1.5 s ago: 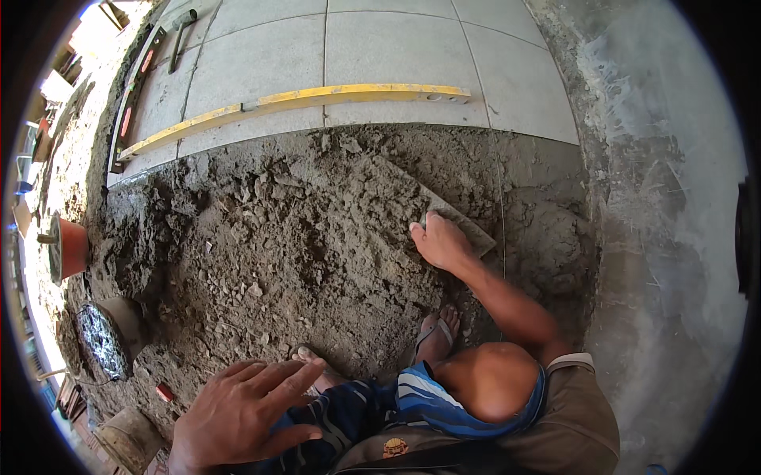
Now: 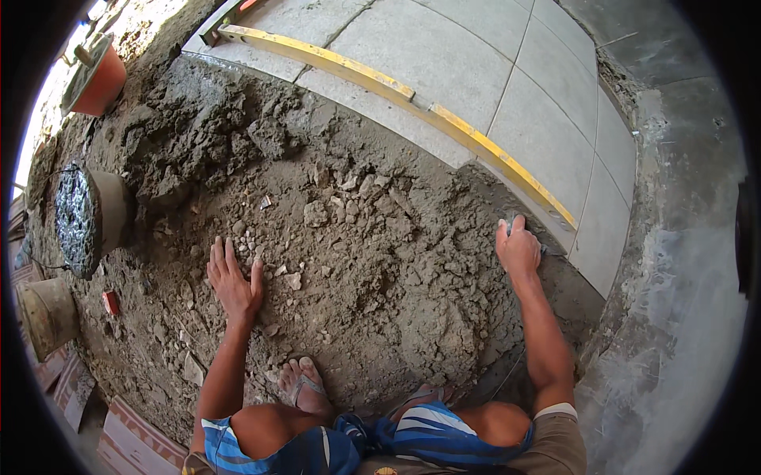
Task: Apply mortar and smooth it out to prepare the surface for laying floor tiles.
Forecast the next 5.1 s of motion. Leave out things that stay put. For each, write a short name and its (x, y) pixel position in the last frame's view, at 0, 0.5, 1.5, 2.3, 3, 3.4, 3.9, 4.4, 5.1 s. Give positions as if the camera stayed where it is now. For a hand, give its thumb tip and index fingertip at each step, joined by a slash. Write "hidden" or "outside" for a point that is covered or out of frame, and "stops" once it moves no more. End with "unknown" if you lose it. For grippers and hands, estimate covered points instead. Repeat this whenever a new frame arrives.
rectangular steel plastering trowel: (511, 217) (482, 187) (454, 163) (447, 148) (435, 146) (360, 129) (406, 127) (390, 126) (359, 116)
right hand: (502, 222)/(515, 227) (473, 200)/(487, 205) (450, 182)/(467, 184) (438, 168)/(456, 169) (425, 162)/(445, 165) (346, 148)/(367, 144) (398, 146)/(418, 150) (379, 145)/(400, 145) (348, 132)/(369, 127)

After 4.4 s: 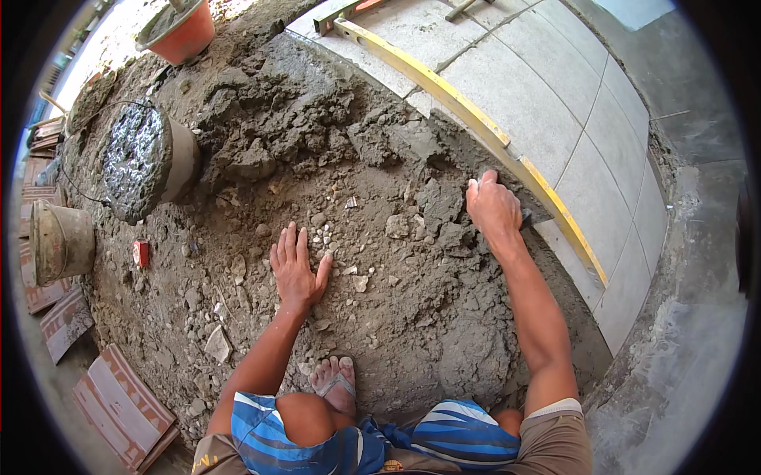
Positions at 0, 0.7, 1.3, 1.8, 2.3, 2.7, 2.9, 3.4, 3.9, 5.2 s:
rectangular steel plastering trowel: (486, 166) (461, 149) (417, 193) (511, 183) (475, 249) (453, 229) (533, 203) (521, 211) (561, 257) (536, 388)
left hand: (325, 256)/(300, 230) (326, 257)/(301, 231) (325, 255)/(304, 228) (319, 253)/(300, 227) (317, 252)/(298, 227) (316, 252)/(298, 227) (319, 250)/(301, 227) (317, 253)/(300, 229) (313, 249)/(298, 226) (376, 291)/(373, 250)
right hand: (474, 181)/(489, 186) (449, 161)/(466, 161) (410, 199)/(428, 198) (499, 209)/(515, 211) (469, 259)/(482, 260) (447, 250)/(461, 247) (522, 221)/(534, 225) (509, 221)/(520, 227) (553, 278)/(561, 286) (526, 394)/(525, 392)

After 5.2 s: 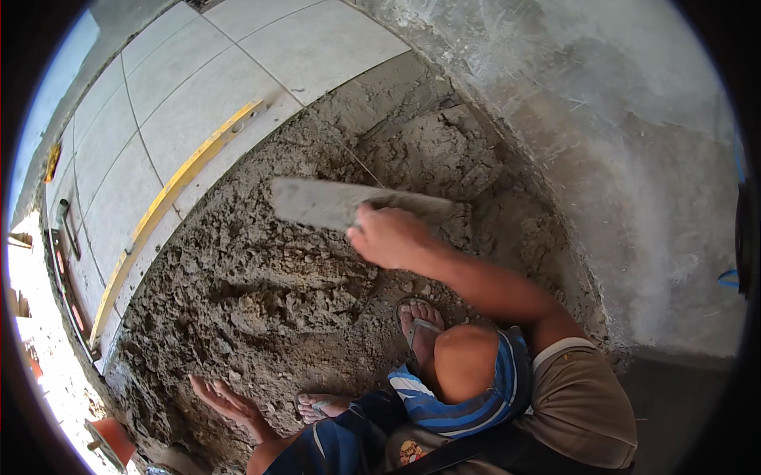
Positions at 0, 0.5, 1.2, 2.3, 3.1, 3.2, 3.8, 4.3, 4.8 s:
rectangular steel plastering trowel: (363, 208) (434, 172) (439, 147) (398, 155) (423, 195) (400, 209) (411, 234) (369, 197) (286, 302)
left hand: (211, 388)/(190, 380) (204, 360)/(183, 349) (218, 356)/(192, 346) (232, 356)/(214, 343) (242, 346)/(230, 335) (244, 345)/(234, 334) (231, 350)/(208, 336) (231, 361)/(213, 347) (213, 361)/(196, 348)
right hand: (359, 231)/(372, 220) (423, 187)/(438, 186) (422, 184)/(438, 183) (390, 180)/(408, 176) (416, 226)/(431, 218) (399, 243)/(415, 236) (414, 240)/(426, 224) (364, 192)/(375, 203) (299, 308)/(316, 300)

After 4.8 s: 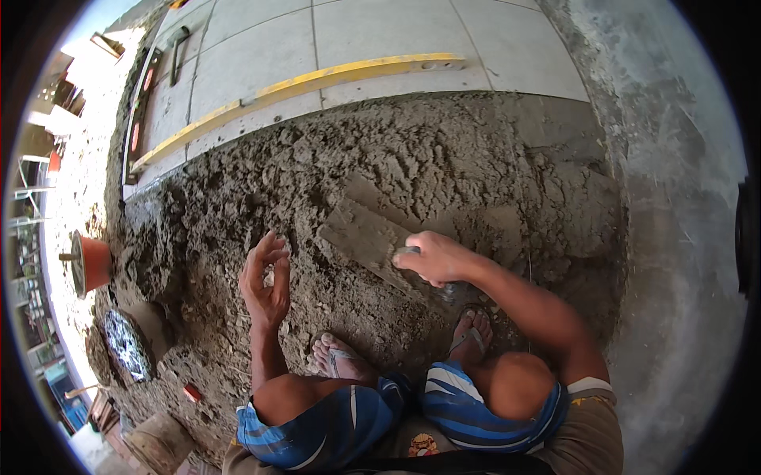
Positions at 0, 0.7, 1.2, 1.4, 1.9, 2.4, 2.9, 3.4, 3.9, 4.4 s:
rectangular steel plastering trowel: (390, 246) (354, 186) (381, 159) (442, 155) (417, 240) (412, 252) (505, 251) (620, 219) (590, 220) (607, 219)
left hand: (280, 257)/(270, 234) (266, 263)/(253, 241) (263, 282)/(250, 266) (240, 269)/(228, 254) (262, 263)/(250, 244) (270, 268)/(258, 250) (261, 251)/(253, 231) (334, 214)/(339, 190) (337, 219)/(338, 193) (269, 238)/(271, 209)
right hand: (401, 259)/(417, 261) (355, 198)/(370, 184) (374, 168)/(382, 160) (439, 158)/(446, 149) (420, 240)/(427, 236) (411, 264)/(412, 257) (507, 252)/(515, 247) (627, 222)/(634, 224) (592, 217)/(598, 225) (612, 209)/(616, 216)

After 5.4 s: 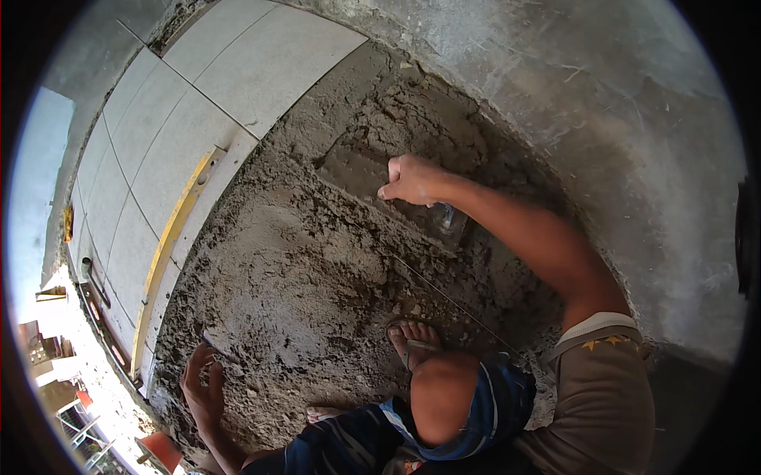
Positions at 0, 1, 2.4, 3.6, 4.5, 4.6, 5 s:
rectangular steel plastering trowel: (390, 196) (413, 97) (514, 191) (350, 179) (408, 146) (402, 124) (485, 192)
left hand: (214, 365)/(202, 346) (221, 343)/(209, 324) (224, 362)/(214, 344) (224, 365)/(213, 348) (204, 381)/(185, 349) (232, 405)/(210, 357) (259, 443)/(234, 394)
right hand: (383, 191)/(413, 195) (400, 111)/(408, 100) (509, 179)/(525, 187) (349, 152)/(356, 161) (422, 129)/(429, 142) (408, 110)/(413, 124) (497, 178)/(493, 190)

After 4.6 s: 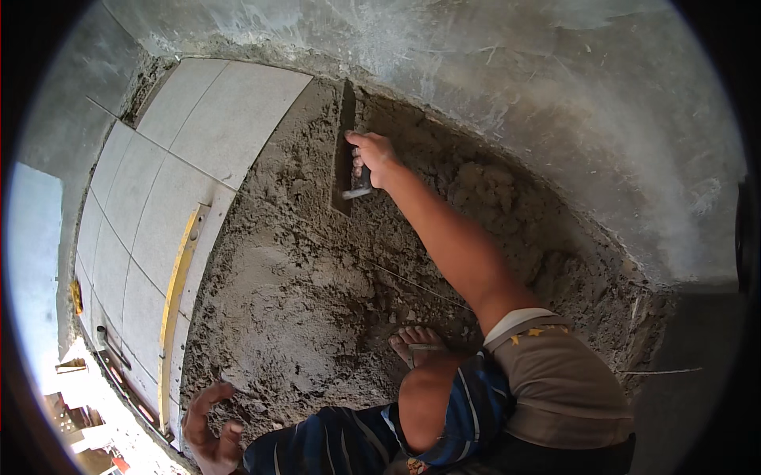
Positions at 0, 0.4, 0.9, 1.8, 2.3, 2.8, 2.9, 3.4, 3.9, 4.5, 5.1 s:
rectangular steel plastering trowel: (348, 148) (443, 190) (343, 136) (378, 171) (326, 185) (333, 129) (323, 119) (296, 118) (277, 142) (277, 211) (237, 181)
left hand: (241, 424)/(215, 384) (262, 449)/(235, 407) (300, 431)/(281, 390) (291, 441)/(266, 400) (264, 462)/(249, 437) (270, 466)/(257, 447) (267, 465)/(253, 446) (264, 469)/(250, 446) outside/(238, 454) outside/(233, 446) outside/(241, 456)
right hand: (350, 134)/(358, 146) (450, 173)/(450, 186) (348, 121)/(353, 132) (384, 154)/(391, 167) (317, 174)/(333, 170) (326, 106)/(322, 97) (309, 101)/(306, 94) (276, 95)/(276, 95) (259, 122)/(261, 128) (253, 193)/(250, 192) (225, 152)/(229, 157)

